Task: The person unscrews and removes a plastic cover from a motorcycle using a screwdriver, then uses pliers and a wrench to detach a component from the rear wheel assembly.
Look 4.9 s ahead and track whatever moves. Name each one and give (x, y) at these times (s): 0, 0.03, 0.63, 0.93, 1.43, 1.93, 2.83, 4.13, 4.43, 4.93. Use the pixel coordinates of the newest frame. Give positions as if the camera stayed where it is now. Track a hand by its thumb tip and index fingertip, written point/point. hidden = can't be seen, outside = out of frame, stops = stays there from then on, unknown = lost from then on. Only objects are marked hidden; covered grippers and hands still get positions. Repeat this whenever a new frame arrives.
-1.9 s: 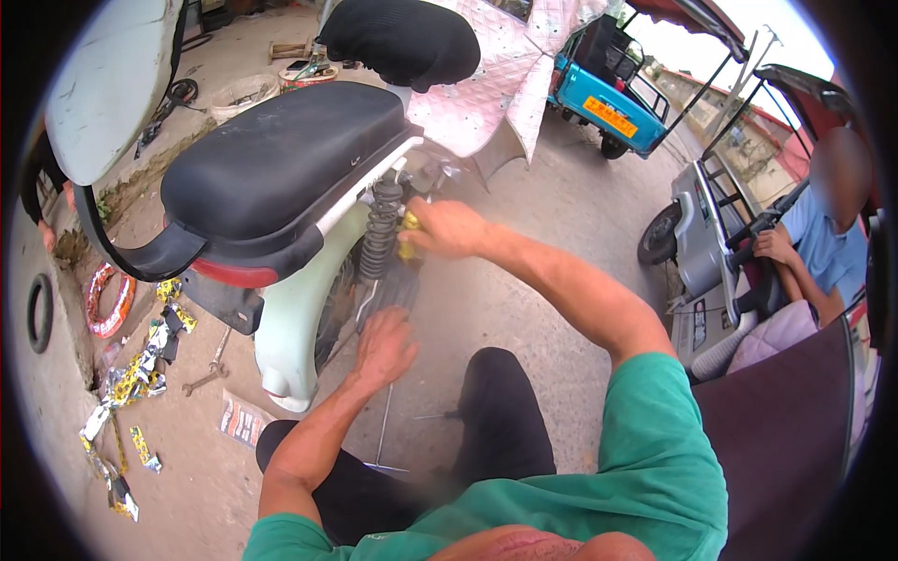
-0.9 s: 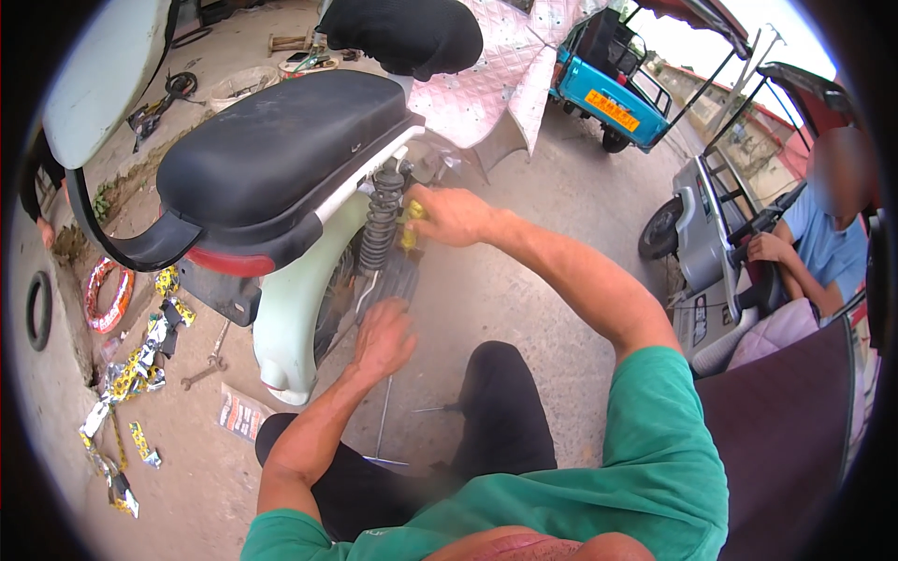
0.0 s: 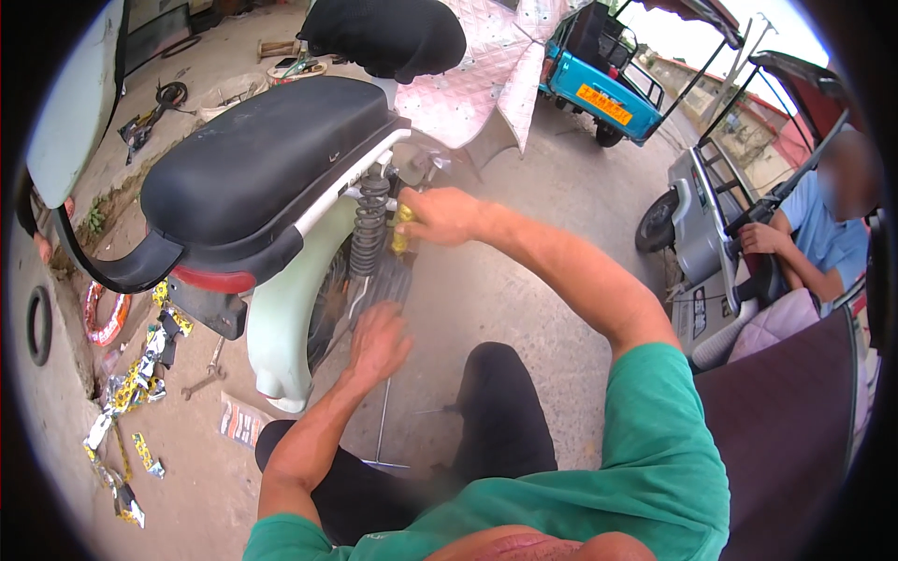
yellow-handled screwdriver: (400, 241) (400, 241) (402, 243) (401, 242) (406, 245) (397, 243) (399, 241) (400, 244) (399, 240) (443, 235)
right hand: (401, 231)/(413, 208) (401, 231)/(414, 208) (406, 229)/(416, 208) (411, 235)/(415, 209) (408, 235)/(425, 211) (394, 235)/(404, 206) (400, 227)/(412, 203) (394, 225)/(414, 206) (394, 219)/(414, 202) (451, 206)/(467, 213)

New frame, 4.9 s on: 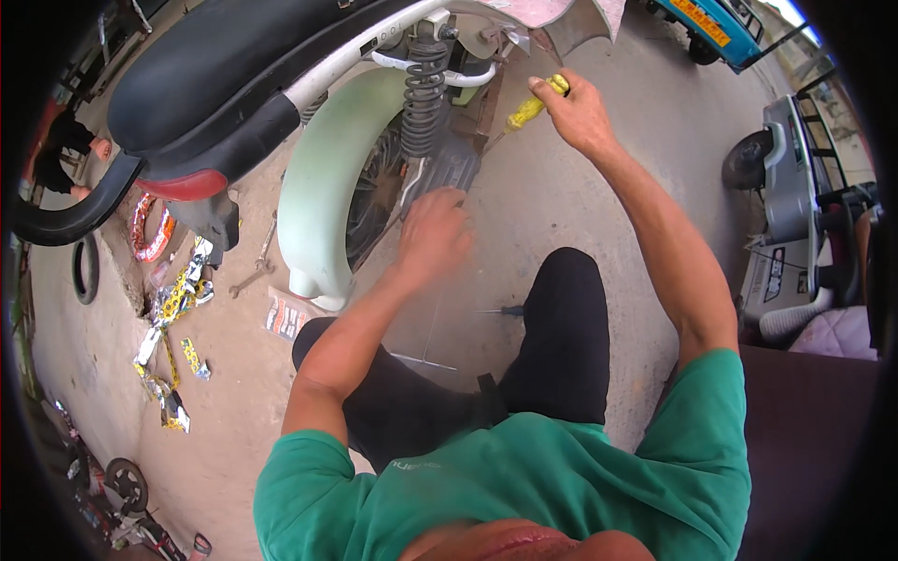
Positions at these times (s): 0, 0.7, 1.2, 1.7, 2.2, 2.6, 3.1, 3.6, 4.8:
yellow-handled screwdriver: (521, 116) (564, 219) (540, 194) (499, 155) (485, 145) (469, 146) (490, 164) (509, 182) (501, 195)
right hand: (532, 84)/(552, 95) (558, 222)/(561, 217) (557, 230)/(560, 229) (477, 157)/(476, 151) (470, 158)/(468, 155) (462, 158)/(468, 156) (454, 162)/(464, 154) (452, 160)/(469, 165) (446, 161)/(459, 162)

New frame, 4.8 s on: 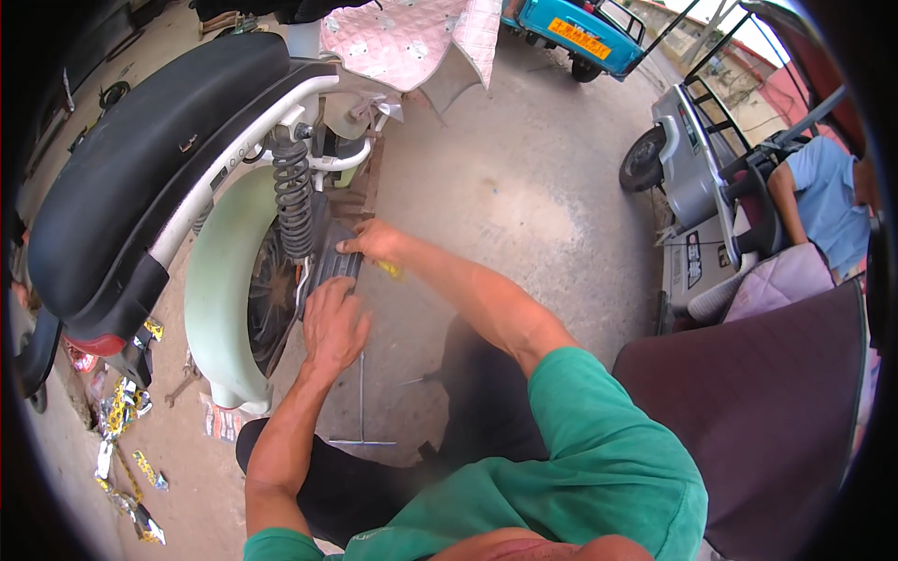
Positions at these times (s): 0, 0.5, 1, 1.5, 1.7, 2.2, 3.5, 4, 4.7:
yellow-handled screwdriver: (393, 271) (389, 272) (395, 274) (411, 311) (418, 296) (418, 300) hidden hidden hidden
left hand: (364, 317)/(359, 300) (363, 317)/(359, 300) (402, 369)/(402, 348) (364, 398)/(358, 391) (369, 388)/(363, 385) (364, 393)/(356, 392) (346, 405)/(322, 386) (349, 406)/(323, 389) (350, 394)/(326, 375)
right hand: (334, 249)/(348, 246) (335, 250)/(346, 248) (341, 242)/(352, 246) (392, 262)/(388, 265) (402, 243)/(398, 248) (387, 264)/(387, 267) (332, 240)/(332, 232) (328, 226)/(329, 227) (347, 301)/(344, 294)

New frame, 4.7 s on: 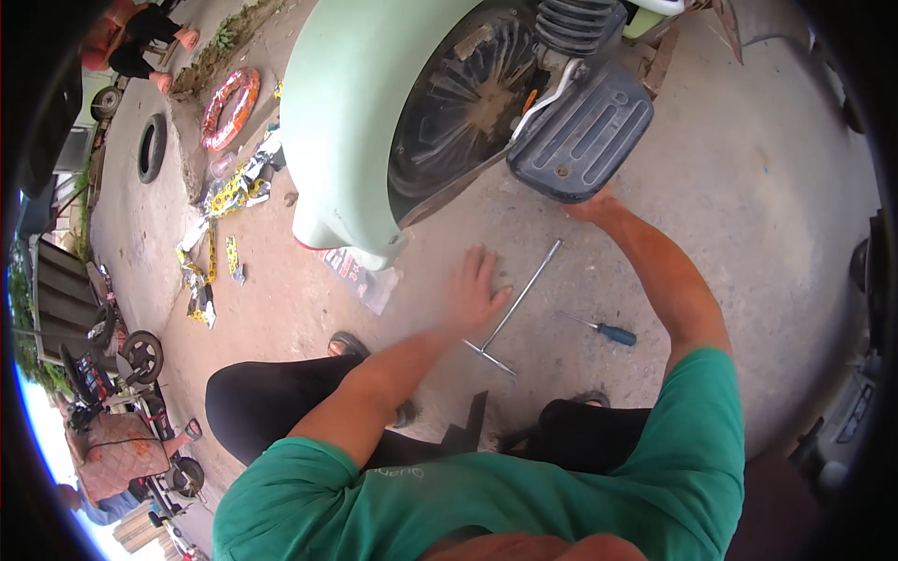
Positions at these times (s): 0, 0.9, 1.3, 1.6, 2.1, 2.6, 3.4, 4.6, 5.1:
yellow-handled screwdriver: hidden hidden hidden (662, 251) (634, 213) (648, 207) (678, 235) hidden hidden
clear plastic bag with printed label: (361, 275) (361, 275) (361, 275) (361, 275) (361, 275) (361, 275) (361, 275) (345, 254) (346, 251)
left hand: (504, 291)/(491, 254) (415, 275)/(424, 258) (411, 251)/(425, 227) (400, 229)/(417, 207) (393, 225)/(408, 202) (390, 223)/(408, 198) (393, 221)/(408, 197) (342, 265)/(346, 246) (340, 265)/(344, 246)
right hand: (564, 183)/(563, 174) (530, 275)/(531, 264) (527, 264)/(530, 259) (644, 161)/(641, 164) (579, 166)/(581, 153) (591, 167)/(597, 161) (594, 166)/(611, 155) (731, 170)/(726, 167) (722, 208)/(719, 206)

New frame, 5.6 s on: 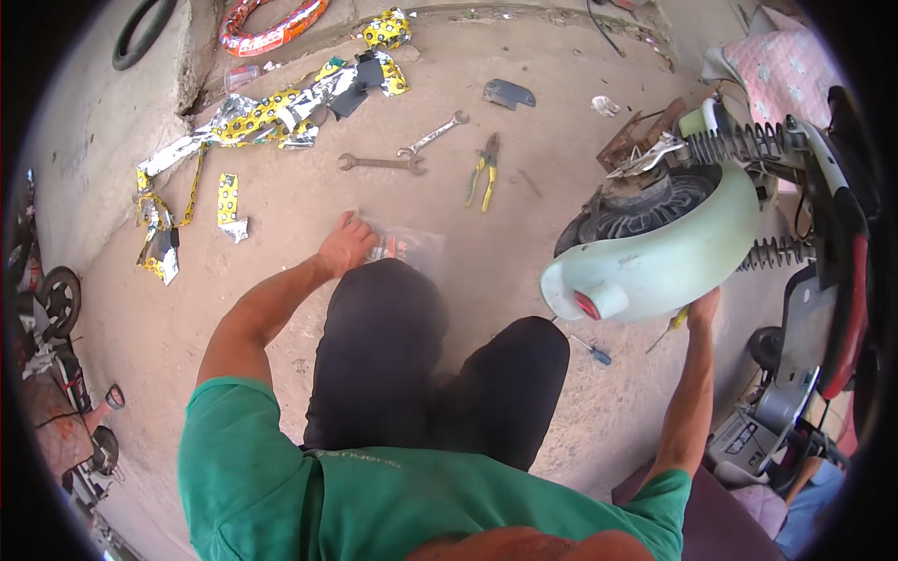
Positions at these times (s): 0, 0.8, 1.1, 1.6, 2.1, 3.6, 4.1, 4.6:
yellow-handled screwdriver: (676, 321) (674, 325) (634, 374) (528, 470) (491, 271) (495, 262) (496, 272) (496, 272)
clear plastic bag with printed label: (400, 248) (355, 135) (429, 73) (425, 74) (425, 70) hidden hidden hidden
small rusty metal rod: (530, 184) (530, 184) (530, 184) (530, 184) (530, 184) (530, 184) (536, 189) (495, 216)
left hand: (368, 256)/(373, 240) (315, 168)/(314, 154) (380, 97)/(390, 84) (381, 106)/(399, 83) (377, 97)/(396, 75) (545, 137)/(547, 139) (544, 136)/(549, 141) (579, 140)/(575, 142)
right hand: (703, 269)/(699, 264) (708, 278)/(704, 267) (702, 358)/(698, 352) (557, 423)/(559, 428) (484, 264)/(514, 267) (476, 272)/(505, 267) (504, 181)/(523, 176) (495, 223)/(507, 219)

